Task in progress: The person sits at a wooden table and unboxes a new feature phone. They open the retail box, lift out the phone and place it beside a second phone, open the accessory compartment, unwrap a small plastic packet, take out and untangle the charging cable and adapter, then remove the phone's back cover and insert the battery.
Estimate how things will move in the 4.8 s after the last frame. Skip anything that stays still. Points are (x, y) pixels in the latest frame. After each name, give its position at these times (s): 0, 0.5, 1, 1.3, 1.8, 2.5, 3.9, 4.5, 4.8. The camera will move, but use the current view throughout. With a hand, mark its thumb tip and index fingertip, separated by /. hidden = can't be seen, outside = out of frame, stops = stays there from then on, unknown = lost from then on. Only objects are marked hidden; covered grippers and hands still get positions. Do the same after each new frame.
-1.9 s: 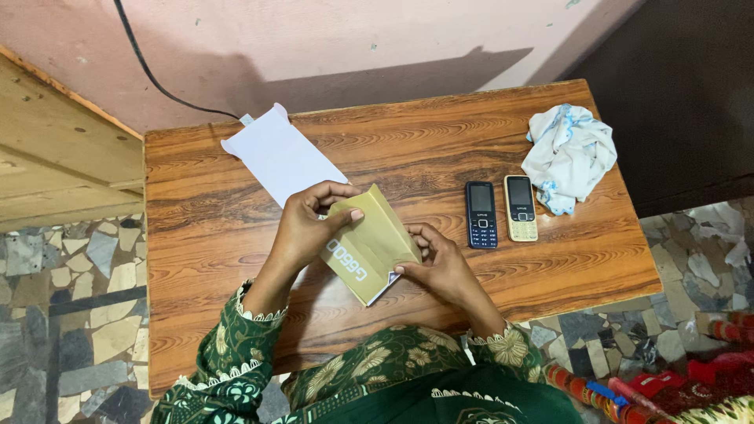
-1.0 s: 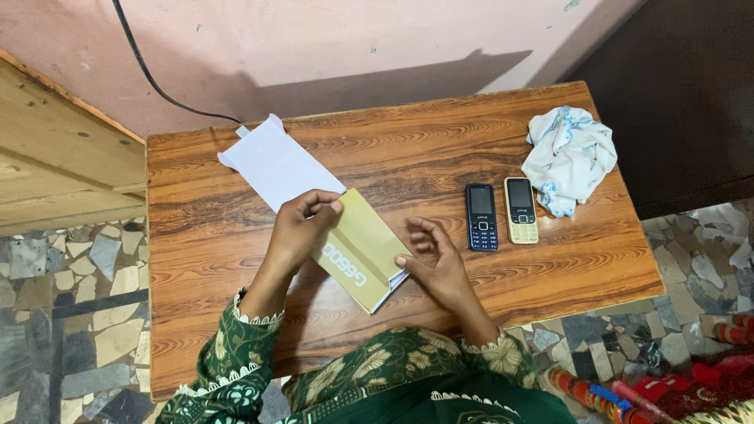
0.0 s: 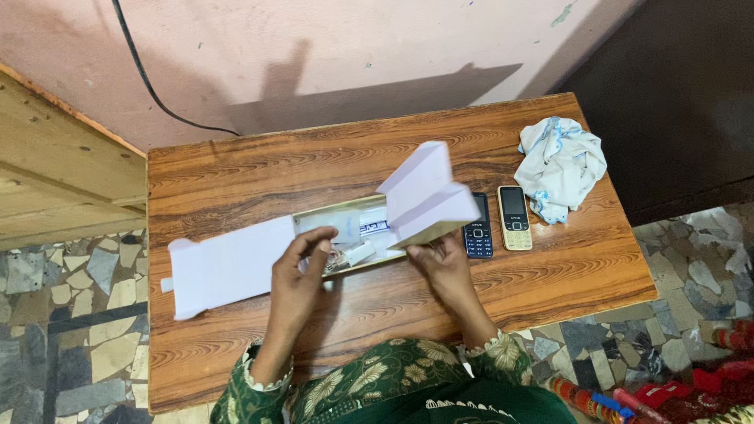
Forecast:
gold cardboard phone box with white flaps: (344, 238) (341, 232) (333, 214) (338, 200) (337, 195) (336, 195) (334, 192) (341, 187) (341, 187)
small translucent plastic packet: (336, 227) (336, 227) (336, 227) (336, 227) (336, 227) (336, 227) (320, 182) (328, 188) (351, 222)
left hand: (328, 248)/(335, 235) (329, 288)/(336, 295) (289, 264)/(286, 255) (288, 245)/(293, 239) (313, 243)/(308, 239) (314, 217)/(323, 210) (306, 199)/(295, 177) (320, 188)/(320, 183) (346, 233)/(350, 226)
right hand: (412, 250)/(418, 229) (416, 221)/(427, 204) (418, 198)/(410, 201) (423, 199)/(416, 203) (375, 244)/(374, 237) (368, 203)/(359, 188) (355, 189)/(355, 182) (344, 205)/(342, 194) (356, 234)/(356, 222)

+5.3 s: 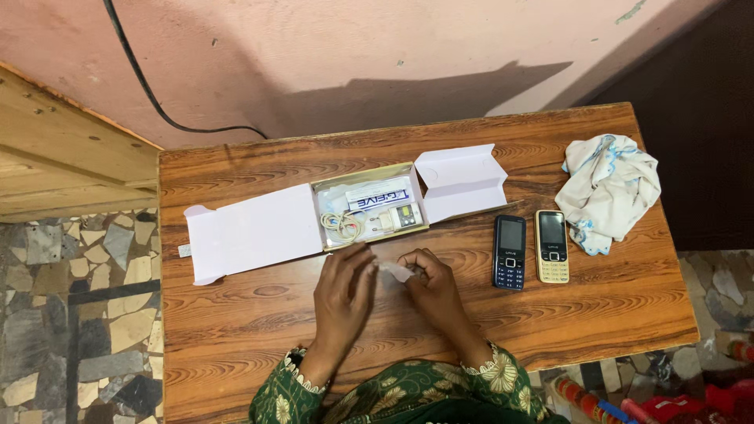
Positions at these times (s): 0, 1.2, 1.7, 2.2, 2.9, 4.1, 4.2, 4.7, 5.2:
gold cardboard phone box with white flaps: (369, 206) (366, 212) (361, 219) (364, 220) (366, 217) (369, 221) stops
small translucent plastic packet: (396, 271) (407, 291) (426, 283) (438, 267) stops
left hand: (373, 268)/(371, 256) (363, 263)/(363, 247) (368, 289)/(376, 281) (317, 268)/(326, 257) (303, 236)/(311, 218) (307, 236)/(312, 222) stops
right hand: (399, 274)/(397, 269) (409, 281)/(403, 268) (431, 275)/(425, 257) (353, 255)/(345, 239) (350, 230)/(333, 220) (328, 244)/(325, 234) (326, 243)/(324, 234) (329, 242)/(328, 237) (332, 248)/(328, 241)

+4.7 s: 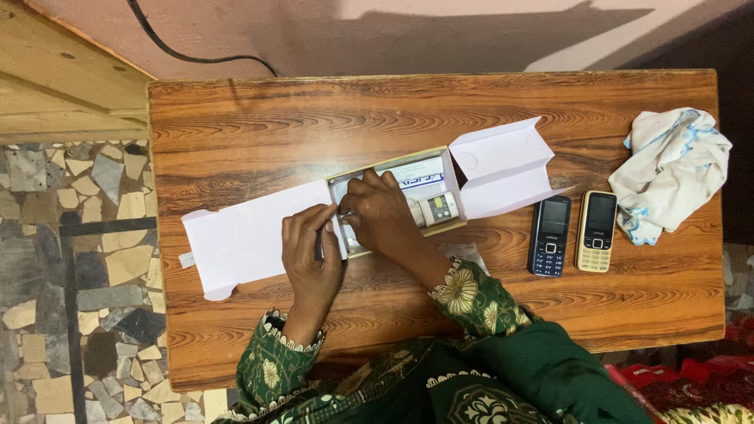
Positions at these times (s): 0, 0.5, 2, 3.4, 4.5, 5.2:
small translucent plastic packet: (464, 254) (464, 254) (464, 254) (464, 254) (464, 254) (451, 263)
tiny beige SIM card: hidden hidden hidden hidden (364, 225) (426, 281)
left hand: (327, 222)/(332, 206) (325, 222)/(331, 205) (322, 217)/(324, 206) (323, 218)/(326, 207) (335, 223)/(341, 211) (427, 282)/(430, 270)
right hand: (347, 218)/(347, 213) (350, 225)/(346, 217) (359, 225)/(354, 223) (349, 229)/(357, 222) (365, 228)/(366, 217) (473, 270)/(476, 252)

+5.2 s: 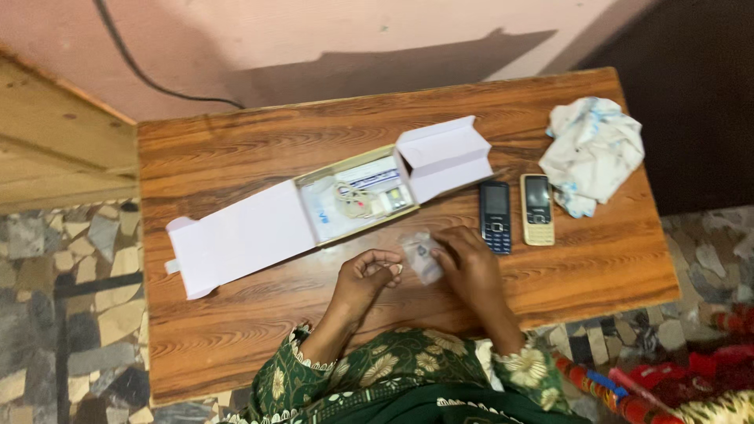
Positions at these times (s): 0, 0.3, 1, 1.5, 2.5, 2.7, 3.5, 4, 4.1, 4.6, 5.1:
small translucent plastic packet: (422, 257) (423, 252) (454, 271) (451, 265) (462, 258) (458, 258) (455, 254) (483, 247) (484, 245) (451, 263) (401, 262)
tiny beige SIM card: (397, 269) (395, 260) (440, 245) stops
tiny white SIM card: hidden (404, 264) hidden hidden hidden hidden hidden (430, 259) stops
tiny black and white card: hidden hidden hidden hidden (442, 264) (441, 266) (441, 264) (420, 248) (420, 247) (413, 254) (413, 254)
left hand: (398, 268)/(400, 259) (401, 265)/(401, 256) (428, 255)/(436, 247) (428, 261)/(440, 250) (432, 261)/(438, 253) (433, 264)/(440, 253) (429, 263)/(428, 259) (414, 249)/(412, 248) (411, 247)/(412, 243) (426, 268)/(425, 260) (386, 261)/(384, 253)
right hand: (434, 249)/(434, 233) (433, 240)/(436, 233) (458, 260)/(462, 243) (454, 273)/(455, 250) (445, 266)/(454, 248) (443, 266)/(451, 250) (449, 262)/(458, 247) (480, 256)/(490, 241) (481, 255)/(490, 241) (462, 252)/(461, 247) (423, 253)/(428, 226)

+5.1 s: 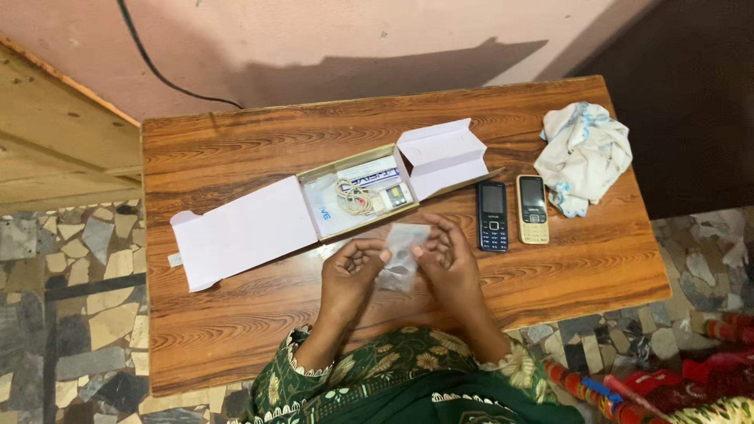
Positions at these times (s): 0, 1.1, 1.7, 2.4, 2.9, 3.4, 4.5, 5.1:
small translucent plastic packet: (401, 257) (339, 207) (340, 211) (342, 215) (328, 196) stops
coiled white charging cable: (355, 198) (355, 198) (355, 198) (355, 198) (355, 198) (355, 198) (353, 183) (351, 199)
left hand: (386, 257)/(384, 249) (350, 240)/(344, 221) (331, 215)/(329, 210) (331, 209)/(325, 196) (319, 264)/(331, 264) (276, 245)/(280, 241) (283, 231)/(298, 245) (347, 207)/(339, 188)
right hand: (422, 250)/(427, 223) (353, 221)/(356, 221) (340, 221)/(340, 216) (360, 216)/(347, 198) (364, 233)/(359, 220) (389, 231)/(382, 224) (358, 192)/(364, 180) (379, 194)/(376, 182)

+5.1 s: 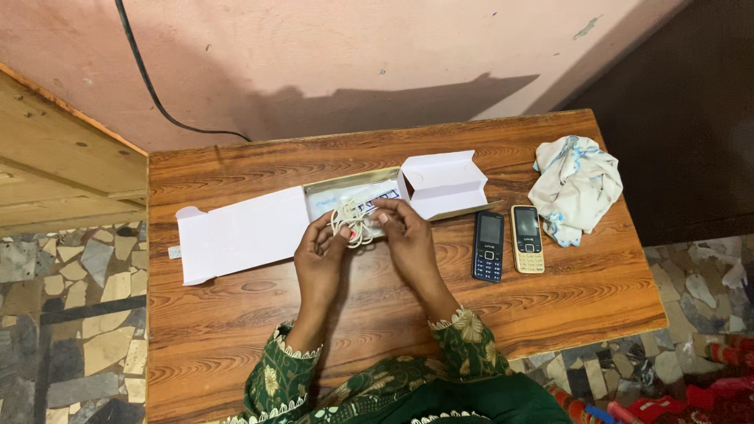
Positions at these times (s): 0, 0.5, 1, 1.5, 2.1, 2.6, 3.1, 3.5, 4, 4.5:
coiled white charging cable: (351, 221) (349, 237) (359, 258) (362, 263) (363, 273) (370, 266) (361, 271) (364, 275) (369, 278) (380, 259)
left hand: (347, 229)/(339, 211) (339, 246)/(333, 239) (358, 268)/(358, 251) (356, 283)/(348, 252) (357, 279)/(342, 258) (365, 285)/(370, 273) (345, 281)/(336, 260) (344, 293)/(359, 288) (317, 276)/(323, 265) (279, 277)/(290, 270)
right hand: (378, 216)/(375, 206) (355, 252)/(352, 221) (373, 262)/(368, 243) (374, 274)/(375, 246) (378, 280)/(387, 254) (385, 269)/(391, 252) (372, 281)/(375, 262) (376, 276)/(373, 258) (379, 274)/(373, 263) (403, 260)/(402, 243)

